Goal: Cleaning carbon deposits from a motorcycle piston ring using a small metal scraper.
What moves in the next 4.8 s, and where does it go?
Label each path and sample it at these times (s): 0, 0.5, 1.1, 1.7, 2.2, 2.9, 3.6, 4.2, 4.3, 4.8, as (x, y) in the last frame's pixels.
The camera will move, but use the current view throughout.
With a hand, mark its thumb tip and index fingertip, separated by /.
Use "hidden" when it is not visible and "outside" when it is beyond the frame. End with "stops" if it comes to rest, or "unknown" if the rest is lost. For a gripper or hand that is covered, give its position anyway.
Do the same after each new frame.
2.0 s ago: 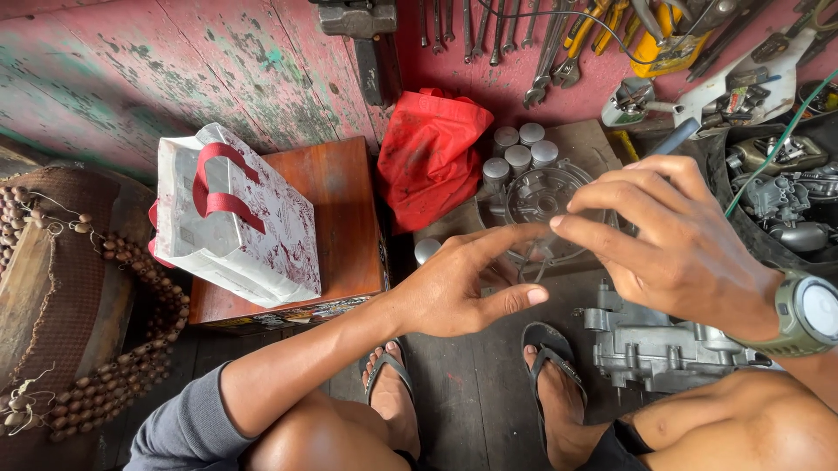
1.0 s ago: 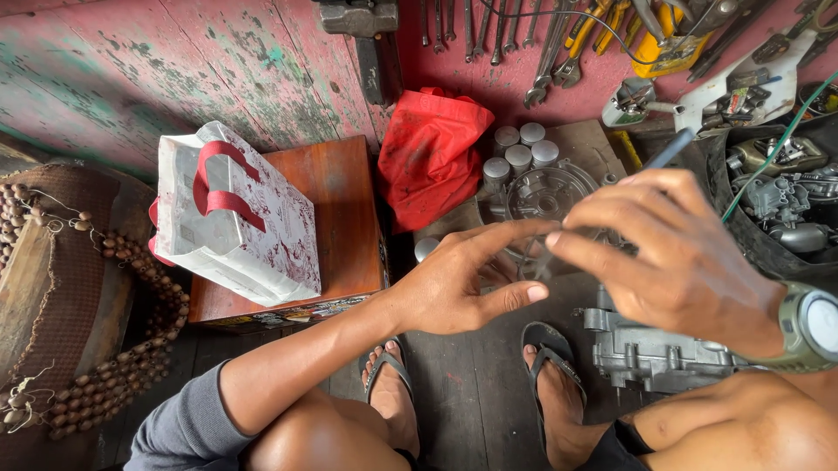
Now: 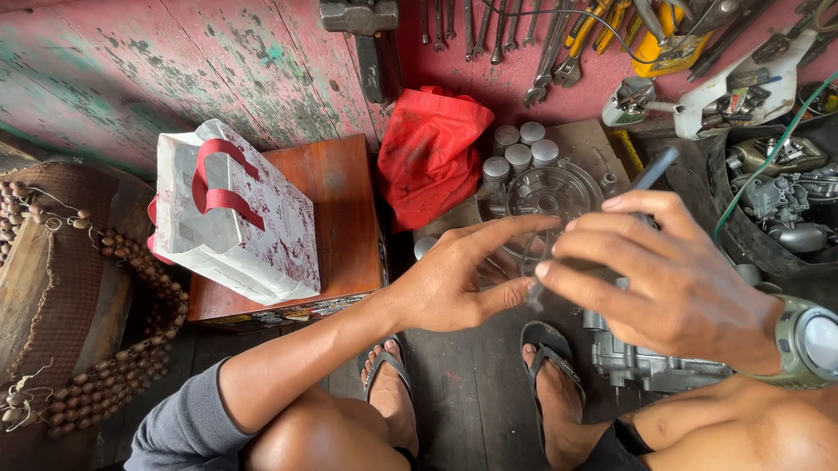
metal scraper with blue-gray handle: (606, 226) (603, 228) (611, 211) (637, 185) (638, 186) (634, 191) (649, 187) (626, 210) (638, 193) (645, 187)
right hand: (586, 278)/(546, 263) (585, 279)/(546, 259) (597, 263)/(552, 240) (604, 235)/(566, 218) (607, 235)/(568, 219) (611, 240)/(566, 225) (617, 239)/(577, 221) (606, 259)/(556, 243) (614, 246)/(567, 225) (617, 238)/(574, 220)

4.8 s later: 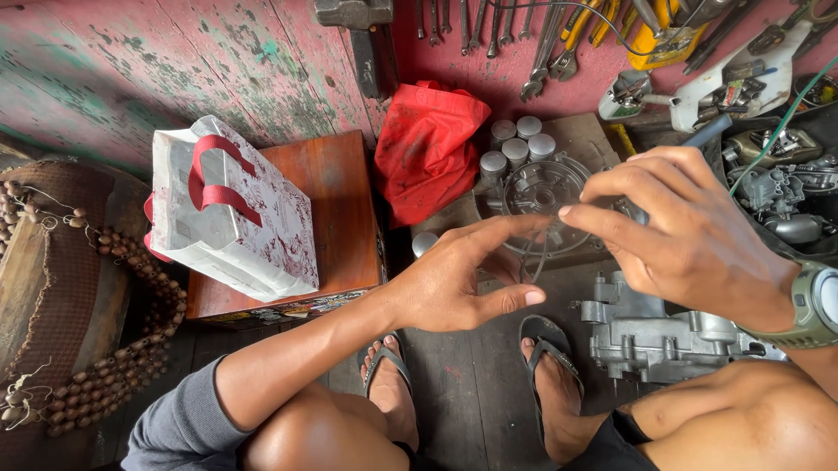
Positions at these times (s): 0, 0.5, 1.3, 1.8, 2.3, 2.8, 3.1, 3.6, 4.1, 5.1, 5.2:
metal scraper with blue-gray handle: (640, 181) (633, 193) (625, 194) (615, 211) (611, 210) (616, 201) (612, 212) (616, 212) (623, 204) stops
right hand: (613, 232)/(570, 215) (606, 241)/(564, 227) (592, 246)/(555, 232) (585, 261)/(552, 252) (590, 256)/(551, 249) (589, 246)/(552, 241) (592, 260)/(555, 250) (592, 258)/(556, 245) (592, 255)/(558, 240) (596, 249)/(559, 237) (589, 255)/(559, 244)

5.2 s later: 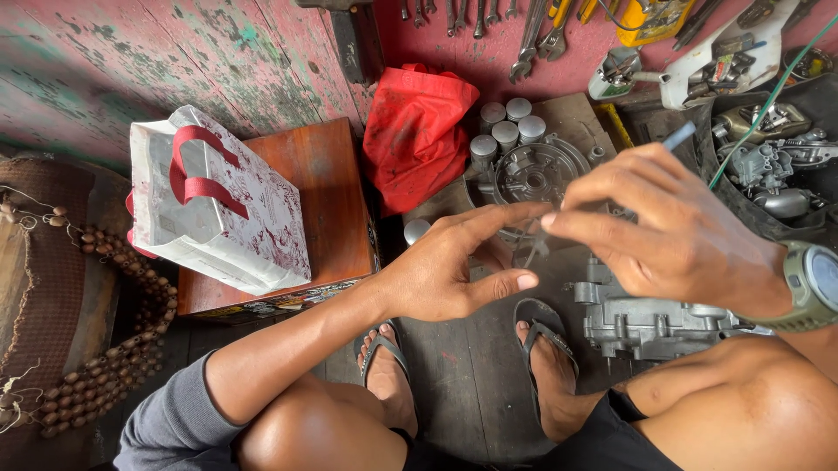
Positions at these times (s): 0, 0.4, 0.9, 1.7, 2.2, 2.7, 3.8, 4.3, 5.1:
thin metal piston ring: (521, 243) (520, 245) (521, 244) (522, 244) (522, 243) (521, 242) (531, 258) (525, 248) (520, 243)
metal scraper with blue-gray handle: (615, 184) (612, 192) (607, 183) (616, 173) (617, 182) (607, 193) (614, 189) (611, 199) (608, 206)
left hand: (526, 284)/(541, 210) (525, 286)/(541, 213) (525, 286)/(540, 212) (525, 287)/(540, 214) (524, 283)/(540, 209) (525, 282)/(540, 209) (535, 296)/(550, 233) (531, 287)/(547, 219) (527, 282)/(542, 210)
right hand: (580, 234)/(549, 224) (587, 240)/(547, 229) (584, 230)/(549, 220) (586, 222)/(552, 212) (589, 233)/(553, 221) (581, 240)/(543, 228) (591, 237)/(555, 225) (590, 241)/(552, 231) (585, 251)/(547, 241)

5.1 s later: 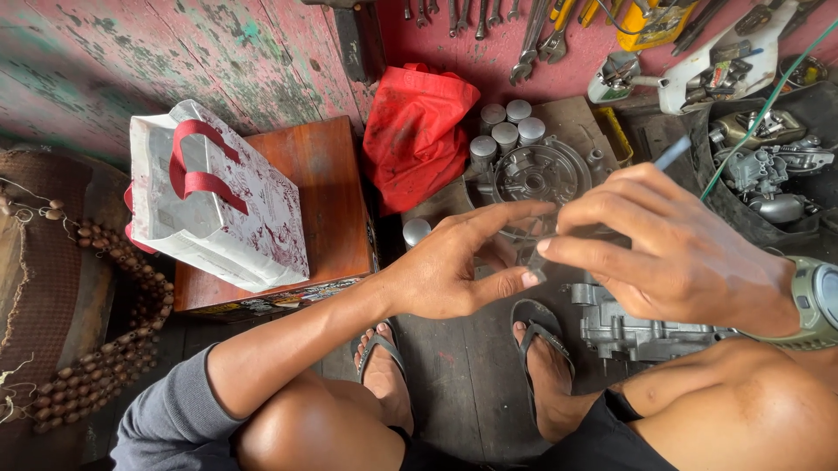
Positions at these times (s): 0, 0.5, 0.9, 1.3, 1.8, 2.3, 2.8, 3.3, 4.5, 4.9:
metal scraper with blue-gray handle: (611, 207) (611, 191) (611, 199) (622, 185) (638, 176) (646, 179) (647, 181) (641, 185) (645, 170) (639, 166)
right hand: (587, 251)/(550, 240) (582, 236)/(550, 224) (585, 243)/(549, 231) (590, 232)/(554, 218) (591, 222)/(563, 209) (585, 221)/(568, 207) (586, 222)/(573, 209) (578, 232)/(567, 216) (584, 214)/(566, 201) (581, 216)/(563, 206)

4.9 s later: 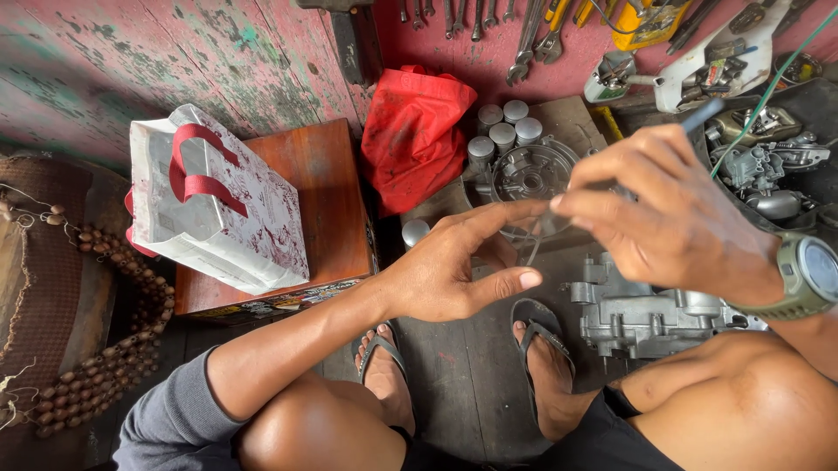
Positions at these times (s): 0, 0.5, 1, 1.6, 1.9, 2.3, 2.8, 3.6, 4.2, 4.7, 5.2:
metal scraper with blue-gray handle: (634, 164) (630, 154) (629, 167) (612, 181) (624, 159) (626, 162) (626, 162) (623, 162) (632, 161) (630, 166) (621, 174)
right hand: (577, 214)/(559, 204) (581, 212)/(566, 200) (589, 216)/(556, 208) (586, 239)/(546, 234) (591, 216)/(557, 206) (597, 217)/(558, 210) (593, 218)/(554, 211) (590, 218)/(552, 210) (593, 215)/(560, 204) (592, 219)/(555, 212) (585, 226)/(548, 221)

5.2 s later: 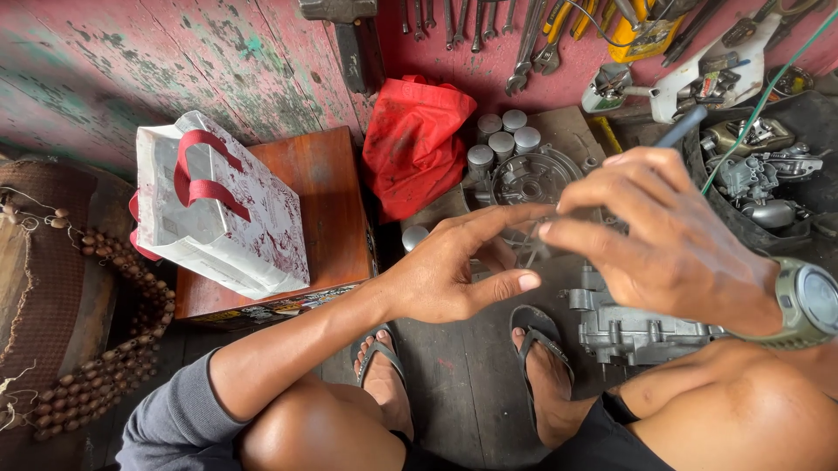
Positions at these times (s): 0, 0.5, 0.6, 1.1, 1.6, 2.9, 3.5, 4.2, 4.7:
metal scraper with blue-gray handle: (619, 181) (619, 184) (611, 196) (608, 198) (611, 197) (632, 177) (615, 200) (639, 166) (637, 166)
right hand: (585, 231)/(549, 226) (585, 240)/(548, 231) (584, 262)/(541, 249) (585, 264)/(540, 256) (580, 258)/(540, 251) (594, 226)/(559, 223) (578, 260)/(543, 251) (593, 213)/(563, 206) (586, 214)/(561, 207)

